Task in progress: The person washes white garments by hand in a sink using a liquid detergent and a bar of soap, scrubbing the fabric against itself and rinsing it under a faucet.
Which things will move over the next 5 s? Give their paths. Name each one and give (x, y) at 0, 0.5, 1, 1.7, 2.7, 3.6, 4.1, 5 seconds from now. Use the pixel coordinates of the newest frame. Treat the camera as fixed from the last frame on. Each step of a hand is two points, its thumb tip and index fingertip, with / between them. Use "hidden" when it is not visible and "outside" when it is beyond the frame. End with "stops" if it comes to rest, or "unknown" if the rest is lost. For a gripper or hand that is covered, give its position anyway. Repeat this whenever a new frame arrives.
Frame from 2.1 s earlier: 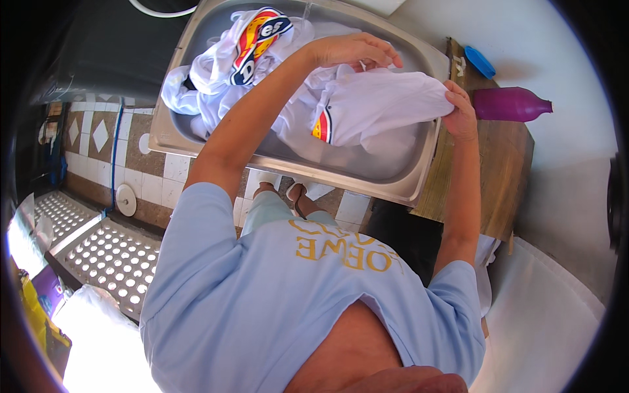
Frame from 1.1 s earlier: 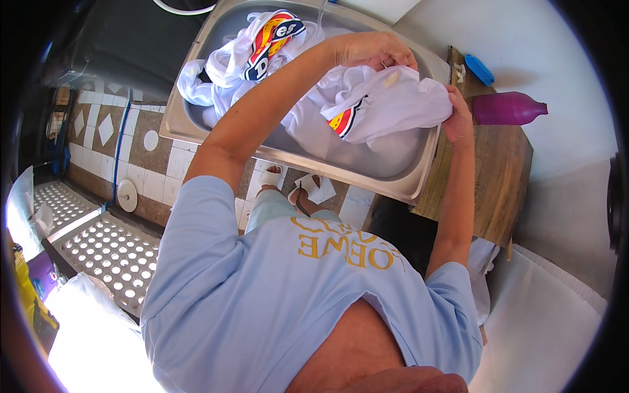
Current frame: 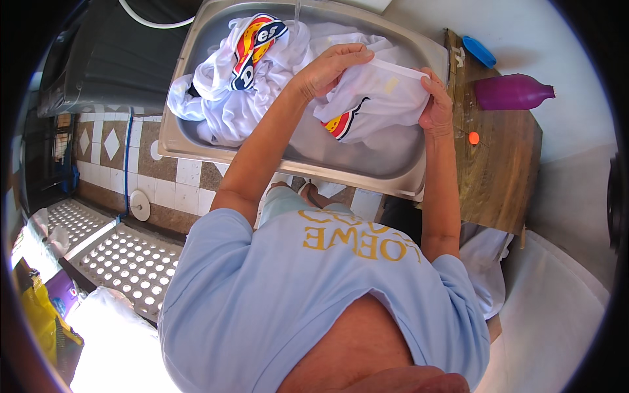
white jersey with colorful logos: (362, 101) (360, 106) (363, 99) (359, 99) (333, 95) (345, 89) (356, 87) (337, 96)
purple detergent bottle: (511, 92) (511, 92) (511, 92) (512, 88) (388, 91) (395, 79) (491, 87) (512, 91)
left hand: (370, 55)/(373, 63) (371, 75)/(375, 83) (366, 74)/(373, 79) (336, 62)/(344, 66) (312, 60)/(330, 62) (335, 63)/(342, 57) (328, 46)/(340, 49) (311, 68)/(324, 70)
right hand: (423, 78)/(417, 74) (423, 81)/(420, 82) (438, 78)/(449, 76) (490, 82)/(517, 87) (410, 121)/(413, 76) (424, 109)/(421, 62) (465, 98)/(493, 87) (363, 62)/(347, 52)

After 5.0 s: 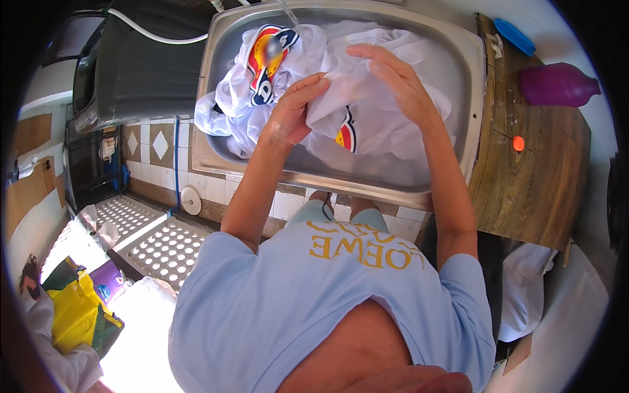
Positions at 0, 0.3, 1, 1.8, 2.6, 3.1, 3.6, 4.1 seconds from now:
white jersey with colorful logos: (356, 106) (350, 101) (370, 87) (365, 98) (360, 91) (365, 100) (370, 101) (371, 91)
left hand: (323, 80)/(339, 78) (332, 69)/(344, 71) (387, 39)/(370, 49) (402, 60)/(401, 57) (401, 60)/(399, 55) (411, 65)/(407, 66) (404, 58)/(400, 58) (396, 39)/(378, 52)
right hand: (377, 67)/(359, 56) (367, 59)/(357, 65) (410, 49)/(396, 45) (403, 55)/(388, 46) (393, 54)/(384, 50) (414, 59)/(400, 48) (411, 62)/(400, 62) (411, 54)/(400, 52)

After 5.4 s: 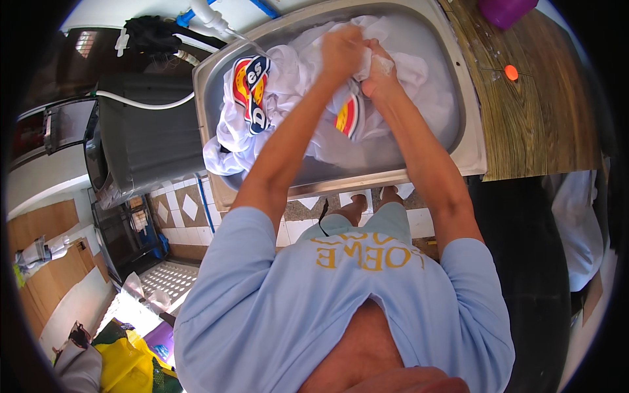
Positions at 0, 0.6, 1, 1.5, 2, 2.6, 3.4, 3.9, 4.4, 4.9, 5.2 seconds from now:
white jersey with colorful logos: (356, 93) (349, 88) (347, 91) (348, 93) (353, 91) (361, 88) (356, 85) (367, 84) (363, 88) (349, 85) (353, 78)
left hand: (364, 31)/(359, 36) (328, 56)/(334, 51) (319, 61)/(331, 55) (321, 68)/(331, 63) (329, 68)/(341, 64) (325, 65)/(338, 62) (332, 59)/(345, 55) (345, 54)/(358, 52) (343, 56)/(355, 50) (330, 48)/(338, 47) (348, 23)/(350, 30)
right hand: (377, 37)/(363, 41) (357, 45)/(344, 32) (344, 62)/(340, 50) (344, 71)/(341, 60) (352, 70)/(352, 63) (462, 0)/outside outside outside outside (384, 26)/(369, 35) (379, 28)/(360, 34)

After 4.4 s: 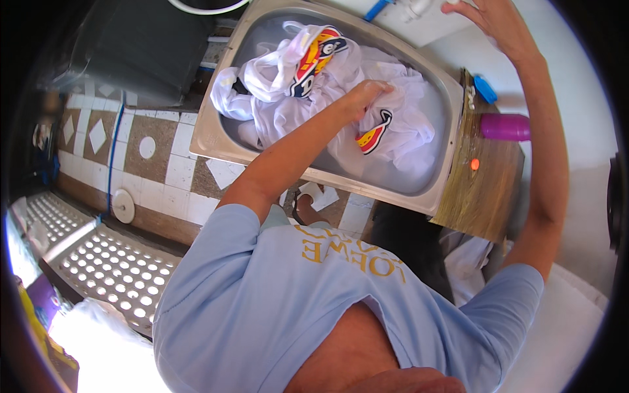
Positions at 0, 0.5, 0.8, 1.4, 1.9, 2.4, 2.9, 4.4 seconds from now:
white jersey with colorful logos: (385, 118) (381, 113) (375, 105) (355, 108) (360, 113) (353, 104) (360, 113) (364, 110)
left hand: (392, 89)/(398, 90) (406, 85)/(405, 86) (416, 74)/(413, 79) (403, 85)/(403, 85) (402, 89)/(400, 87) (403, 76)/(396, 74) (410, 110)/(410, 109) (359, 85)/(358, 74)
right hand: (449, 16)/outside (442, 99)/(427, 95) (425, 90)/(410, 83) (404, 85)/(396, 77) (410, 94)/(399, 87) (411, 83)/(394, 72) (415, 95)/(402, 90) (426, 96)/(423, 96)

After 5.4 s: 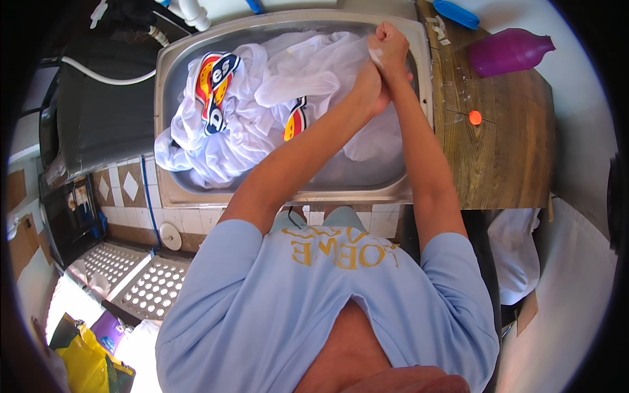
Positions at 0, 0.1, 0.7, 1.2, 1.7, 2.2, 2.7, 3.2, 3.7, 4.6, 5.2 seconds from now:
left hand: (381, 52)/(397, 54) (384, 59)/(396, 61) (348, 90)/(350, 74) (361, 36)/(382, 38) (362, 89)/(370, 80) (308, 126)/(325, 119) outside outside (215, 276)/(218, 270) (231, 222)/(233, 212) (235, 203)/(237, 192)
right hand: (370, 37)/(374, 31) (374, 43)/(379, 33) (389, 41)/(382, 40) (360, 33)/(348, 32) (412, 89)/(401, 75) (449, 146)/(427, 122) outside outside (372, 280)/(365, 261) (355, 289)/(360, 267) (354, 302)/(362, 278)

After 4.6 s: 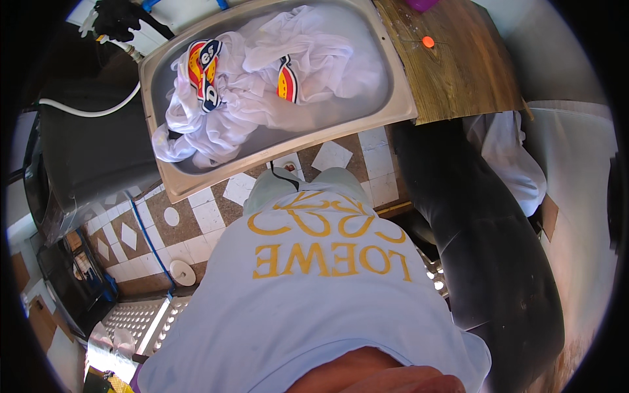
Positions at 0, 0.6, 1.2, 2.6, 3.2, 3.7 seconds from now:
left hand: (243, 206)/(242, 198) (242, 185)/(241, 175) (258, 202)/(256, 190) (310, 69)/(305, 68) (271, 64)/(268, 59) (256, 77)/(255, 72)
right hand: (390, 220)/(385, 198) (394, 232)/(392, 207) (418, 236)/(408, 214) (356, 57)/(352, 46) (345, 42)/(342, 34) (342, 44)/(340, 40)

